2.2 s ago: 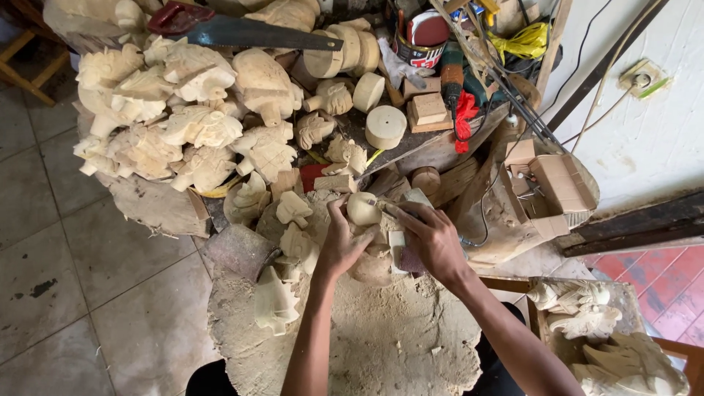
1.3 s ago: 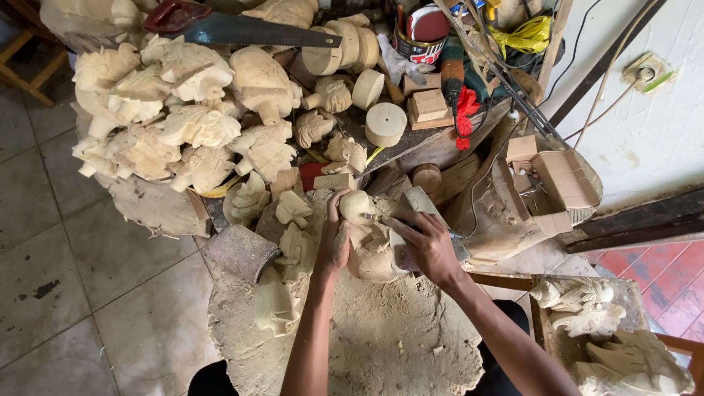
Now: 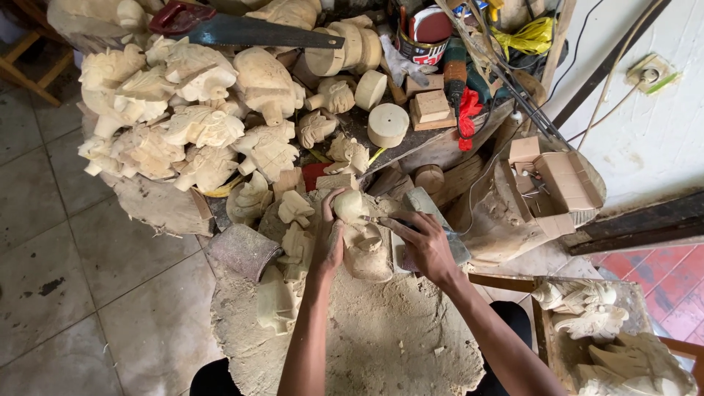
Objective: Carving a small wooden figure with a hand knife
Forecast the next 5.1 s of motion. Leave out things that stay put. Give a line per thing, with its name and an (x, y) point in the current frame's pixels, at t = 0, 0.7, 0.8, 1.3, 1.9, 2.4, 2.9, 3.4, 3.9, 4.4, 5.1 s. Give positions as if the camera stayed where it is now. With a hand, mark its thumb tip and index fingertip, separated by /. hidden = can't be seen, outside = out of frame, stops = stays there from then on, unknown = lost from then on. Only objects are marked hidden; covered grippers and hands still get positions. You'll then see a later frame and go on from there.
small wooden figure with round head: (362, 235) (358, 236) (358, 236) (359, 236) (364, 238) (363, 241) (359, 245) (359, 245) (359, 245) (362, 245) (376, 253)
corded rotary carving tool: (394, 223) (392, 226) (391, 227) (390, 224) (392, 223) (394, 225) (397, 223) (397, 225) (397, 229) (405, 231) (406, 238)
left hand: (343, 224)/(344, 187) (337, 226)/(337, 190) (335, 225)/(337, 190) (340, 224)/(341, 189) (343, 225)/(345, 191) (346, 232)/(351, 194) (341, 228)/(351, 194) (343, 227)/(355, 193) (343, 225)/(355, 193) (343, 227)/(350, 195) (353, 246)/(357, 211)
right hand: (402, 229)/(384, 224) (394, 233)/(383, 231) (394, 235)/(383, 234) (391, 230)/(380, 227) (395, 229)/(378, 223) (397, 231)/(388, 226) (402, 229)/(392, 221) (403, 230)/(392, 222) (405, 235)/(394, 231) (409, 238)/(399, 223) (401, 242)/(394, 223)

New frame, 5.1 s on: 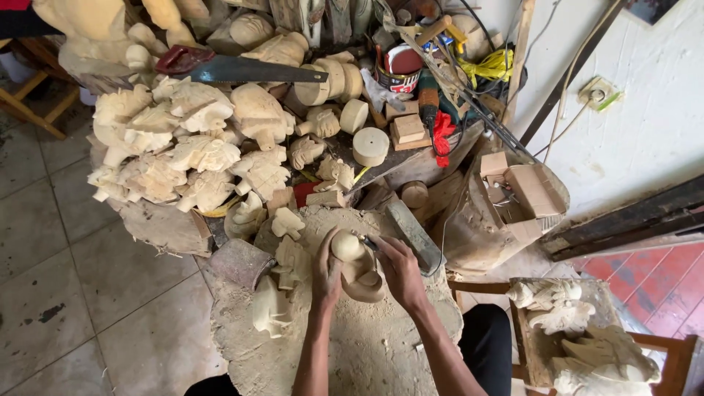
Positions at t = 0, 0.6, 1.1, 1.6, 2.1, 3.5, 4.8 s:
small wooden figure with round head: (356, 265) (362, 281) (345, 255) stops
corded rotary carving tool: (380, 249) (381, 247) (368, 254) (366, 257) (371, 255) (368, 247) (366, 253)
left hand: (335, 260)/(337, 229) (374, 288)/(358, 258) (356, 255)/(333, 243) stops
right hand: (376, 252)/(368, 236) (382, 251)/(374, 234) (370, 260)/(360, 248) (364, 265)/(357, 252) (371, 260)/(363, 246) (361, 248)/(354, 244) (366, 261)/(357, 255)

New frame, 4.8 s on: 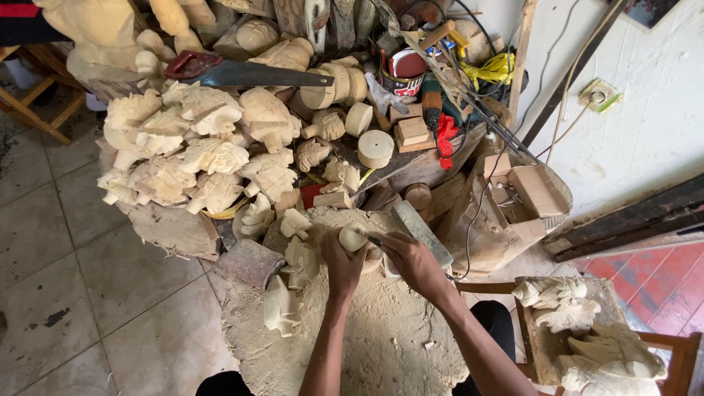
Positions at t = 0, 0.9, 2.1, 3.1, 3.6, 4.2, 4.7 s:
corded rotary carving tool: (382, 243) (382, 235) (390, 241) (388, 232) (386, 235) (390, 231) (383, 237)
left hand: (370, 245)/(347, 232) (370, 243)/(346, 232) (370, 244)/(354, 210) (380, 244)/(351, 207) (381, 247)/(350, 208) (383, 245)/(352, 209) (376, 245)/(347, 212)
right hand: (381, 250)/(373, 245) (373, 236)/(364, 230) (386, 248)/(382, 231) (387, 236)/(381, 229) (387, 242)/(379, 235) (385, 235)/(378, 229) (382, 243)/(374, 233)

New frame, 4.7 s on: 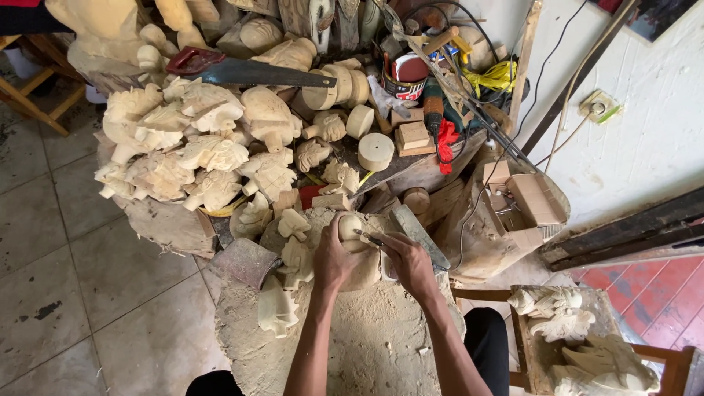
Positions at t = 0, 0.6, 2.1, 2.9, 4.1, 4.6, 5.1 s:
corded rotary carving tool: (381, 241) (381, 233) (381, 232) (378, 222) (385, 237) (382, 232) (384, 232)
right hand: (380, 246)/(372, 236) (379, 237)/(372, 228) (373, 234)/(363, 229) (368, 229)/(364, 229) (383, 243)/(372, 237) (377, 239)/(369, 232) (382, 236)/(371, 230)

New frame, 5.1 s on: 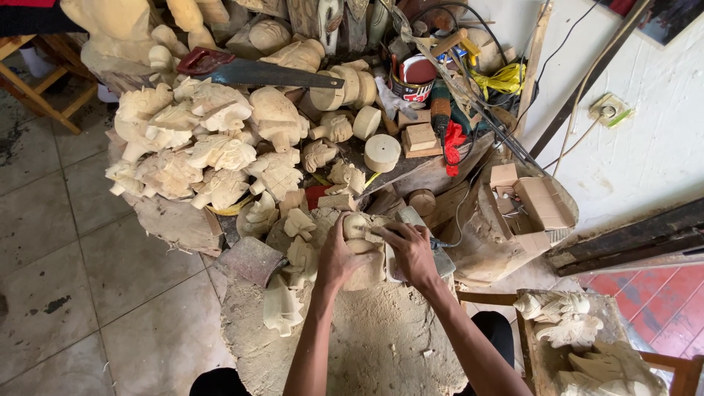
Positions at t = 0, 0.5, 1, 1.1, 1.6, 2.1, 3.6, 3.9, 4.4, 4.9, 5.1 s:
corded rotary carving tool: (389, 233) (389, 236) (388, 241) (394, 239) (386, 244) (380, 243) (374, 242) (377, 239) (375, 235) stops
left hand: (379, 255)/(351, 212) (381, 256)/(350, 213) (367, 243)/(350, 215) (368, 241)/(352, 214) (368, 240)/(338, 212) (375, 253)/(341, 213) (376, 266)/(337, 215) stops
right hand: (387, 238)/(376, 231) (386, 240)/(380, 229) (387, 244)/(379, 232) (389, 243)/(383, 226) (382, 245)/(374, 230) (373, 245)/(370, 233) (365, 248)/(360, 236) (367, 244)/(363, 235) stops

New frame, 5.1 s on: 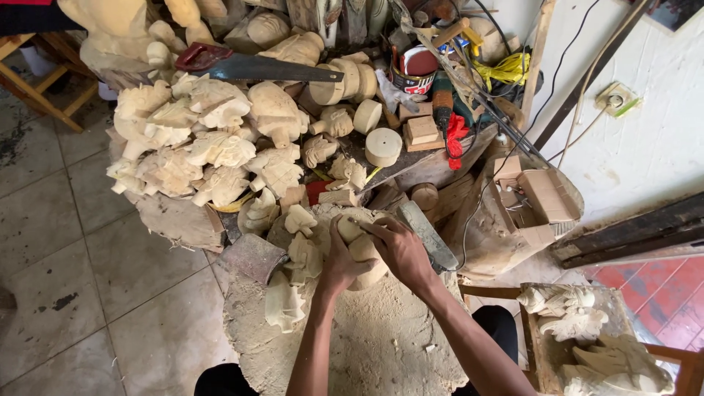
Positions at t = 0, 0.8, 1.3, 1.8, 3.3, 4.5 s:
right hand: (370, 239)/(363, 232) (369, 248)/(363, 238) (373, 243)/(369, 234) (376, 237)/(371, 227) (376, 243)/(366, 237) (383, 230)/(375, 224)

